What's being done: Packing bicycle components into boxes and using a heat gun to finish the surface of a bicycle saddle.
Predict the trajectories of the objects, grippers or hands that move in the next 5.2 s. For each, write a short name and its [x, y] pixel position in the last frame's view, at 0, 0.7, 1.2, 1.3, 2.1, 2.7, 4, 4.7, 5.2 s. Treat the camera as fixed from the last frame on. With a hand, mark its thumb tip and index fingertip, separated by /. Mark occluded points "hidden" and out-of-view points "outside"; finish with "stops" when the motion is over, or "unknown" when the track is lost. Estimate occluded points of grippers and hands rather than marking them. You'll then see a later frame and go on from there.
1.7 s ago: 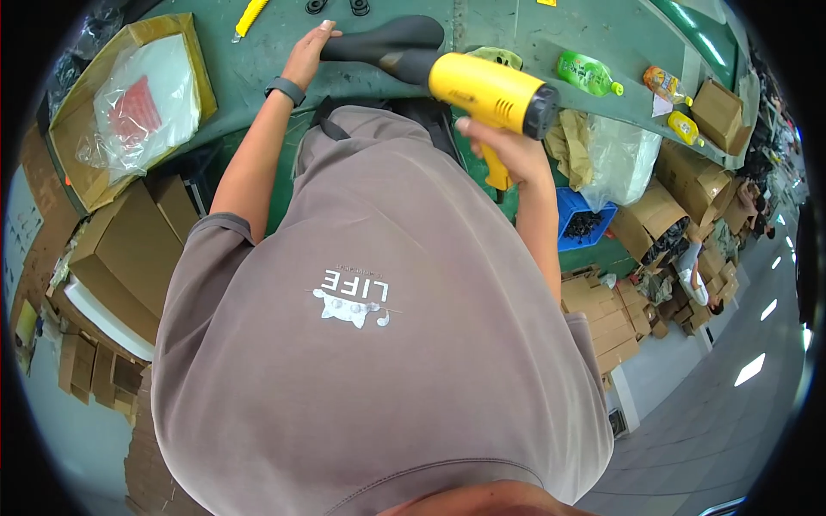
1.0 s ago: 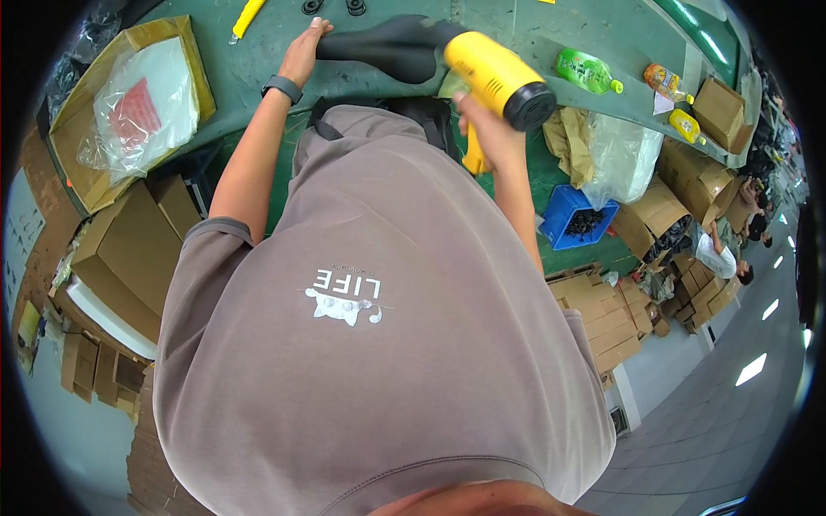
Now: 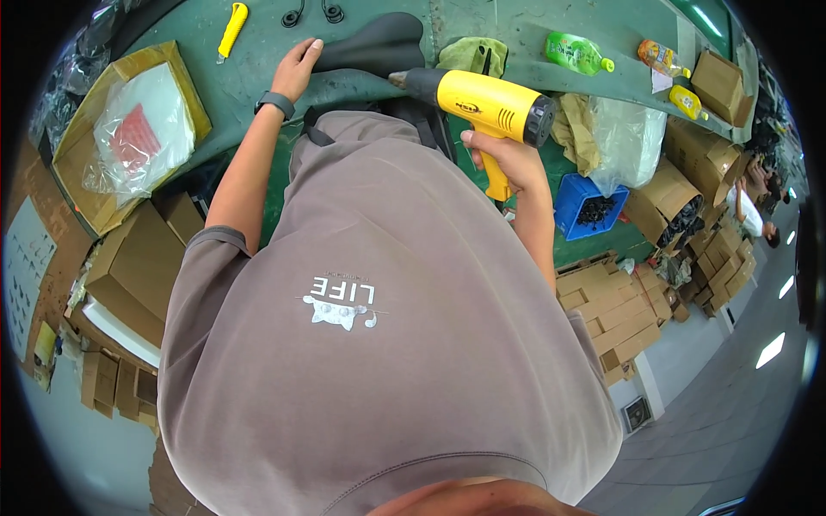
yellow and black heat gun: [483, 104] [503, 92] [484, 84] [480, 81] [482, 91] [481, 123] [475, 140] [479, 139] [489, 138]
black bicycle saddle: [377, 48] [387, 47] [386, 46] [387, 47] [390, 56] [388, 61] [386, 69] stops
left hand: [319, 43]/[315, 38] [338, 68]/[332, 62] [376, 106]/[367, 85] [383, 113]/[374, 88] [340, 25]/[347, 31] [337, 57]/[341, 56] outside outside unknown
right hand: [468, 130]/[472, 126] [470, 119]/[475, 110] [453, 120]/[457, 114] [453, 117]/[460, 106] [454, 130]/[466, 117] [460, 157]/[477, 136] [445, 161]/[452, 160] [450, 167]/[451, 162] [461, 167]/[464, 159]

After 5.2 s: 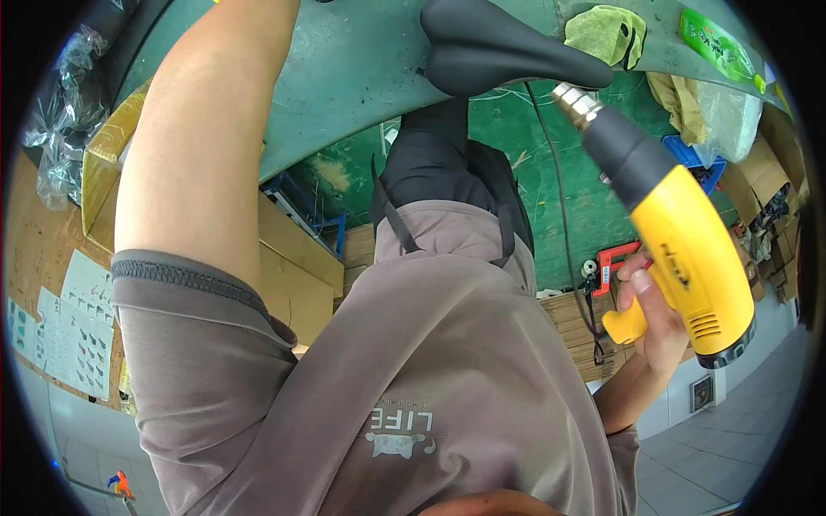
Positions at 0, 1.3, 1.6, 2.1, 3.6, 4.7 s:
yellow and black heat gun: [679, 235] [667, 214] [681, 207] [656, 223] [575, 186] [649, 175]
right hand: [637, 271]/[641, 256] [633, 253]/[642, 223] [642, 243]/[643, 230] [639, 254]/[645, 241] [565, 240]/[588, 189] [609, 216]/[617, 202]

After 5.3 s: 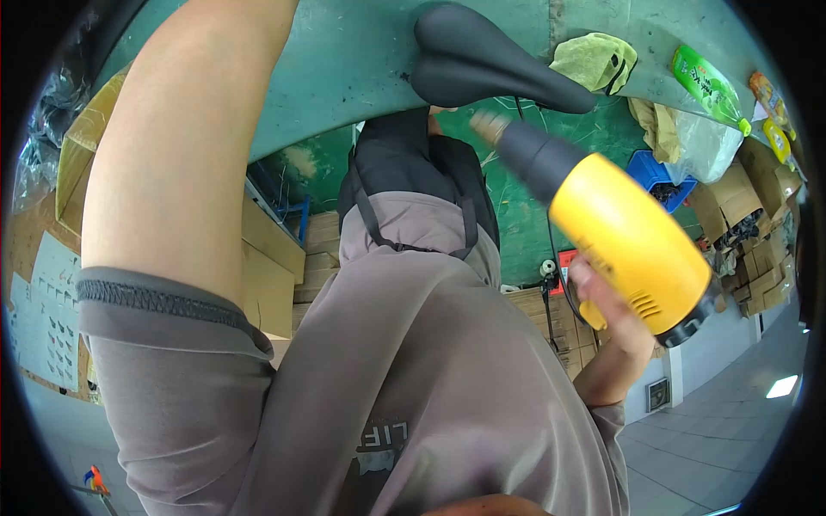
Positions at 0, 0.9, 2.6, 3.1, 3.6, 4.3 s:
yellow and black heat gun: [614, 224] [612, 256] [602, 246] [630, 244] [660, 248] [584, 273]
right hand: [588, 260]/[591, 246] [593, 282]/[595, 267] [577, 272]/[583, 262] [586, 275]/[590, 265] [599, 272]/[613, 253] [552, 286]/[558, 278]

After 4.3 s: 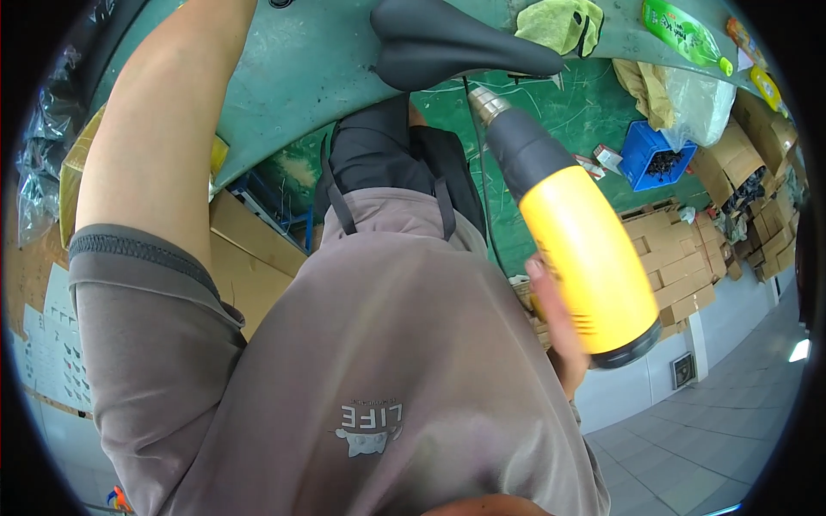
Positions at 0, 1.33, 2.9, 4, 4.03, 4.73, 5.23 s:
yellow and black heat gun: [576, 237] [583, 314] [630, 150] [591, 183] [591, 182] [560, 189] [552, 196]
black bicycle saddle: [449, 46] [449, 46] [399, 38] [386, 44] [387, 45] [377, 47] [380, 48]
right hand: [543, 256]/[548, 247] [528, 322]/[544, 317] [614, 202]/[617, 182] [540, 236]/[555, 213] [538, 234]/[554, 213] [509, 246]/[521, 225] [508, 255]/[521, 231]

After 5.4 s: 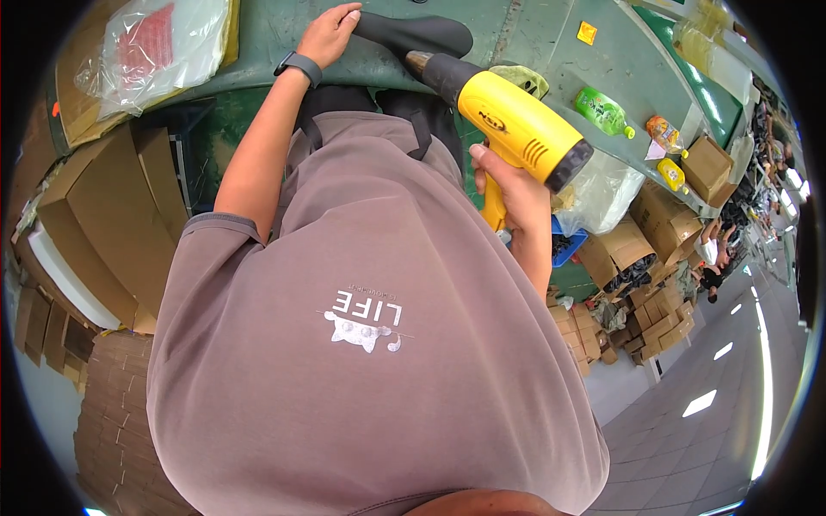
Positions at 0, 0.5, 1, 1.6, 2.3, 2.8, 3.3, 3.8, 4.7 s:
yellow and black heat gun: [508, 119] [520, 115] [533, 150] [531, 148] [553, 164] [538, 142] [538, 151] [521, 162] [531, 149]
left hand: [352, 12]/[359, 5] [313, 13]/[323, 3] [351, 6]/outside outside outside outside outside outside/[338, 2] [345, 10]/[339, 14]
right hand: [471, 151]/[479, 146] [485, 146]/[490, 139] [496, 174]/[502, 167] [495, 177]/[503, 171] [517, 181]/[522, 179] [500, 171]/[510, 164] [504, 174]/[511, 170] [499, 192]/[523, 169] [494, 172]/[500, 165]

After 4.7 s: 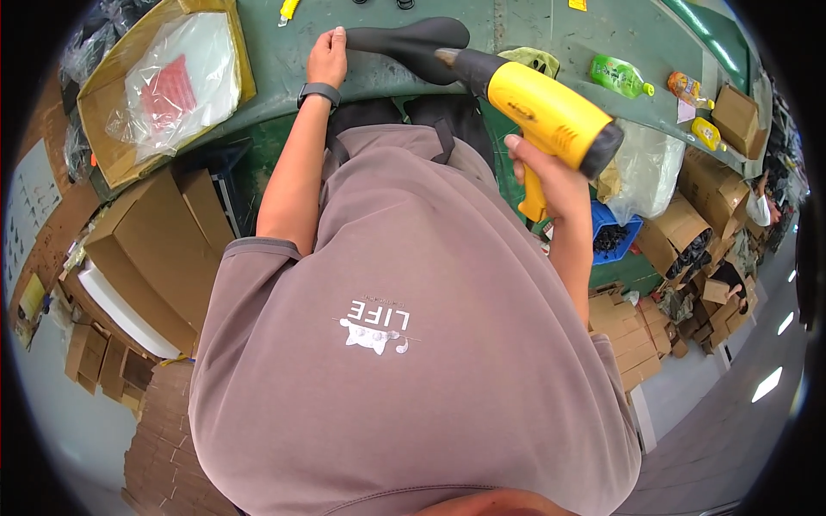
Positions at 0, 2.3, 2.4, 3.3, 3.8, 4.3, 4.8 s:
yellow and black heat gun: [539, 111] [528, 96] [537, 96] [583, 101] [564, 93] [544, 84] [531, 67]
left hand: [340, 29]/[338, 36] [329, 41]/[331, 46] [330, 42]/[331, 47] [345, 164]/[338, 164] [346, 163]/[340, 165] [367, 165]/[357, 165] [370, 159]/[361, 160]
right hand: [508, 141]/[514, 135] [508, 127]/[509, 122] [512, 123]/[514, 117] [578, 130]/[573, 123] [562, 121]/[560, 117] [544, 111]/[542, 105] [529, 102]/[528, 98]

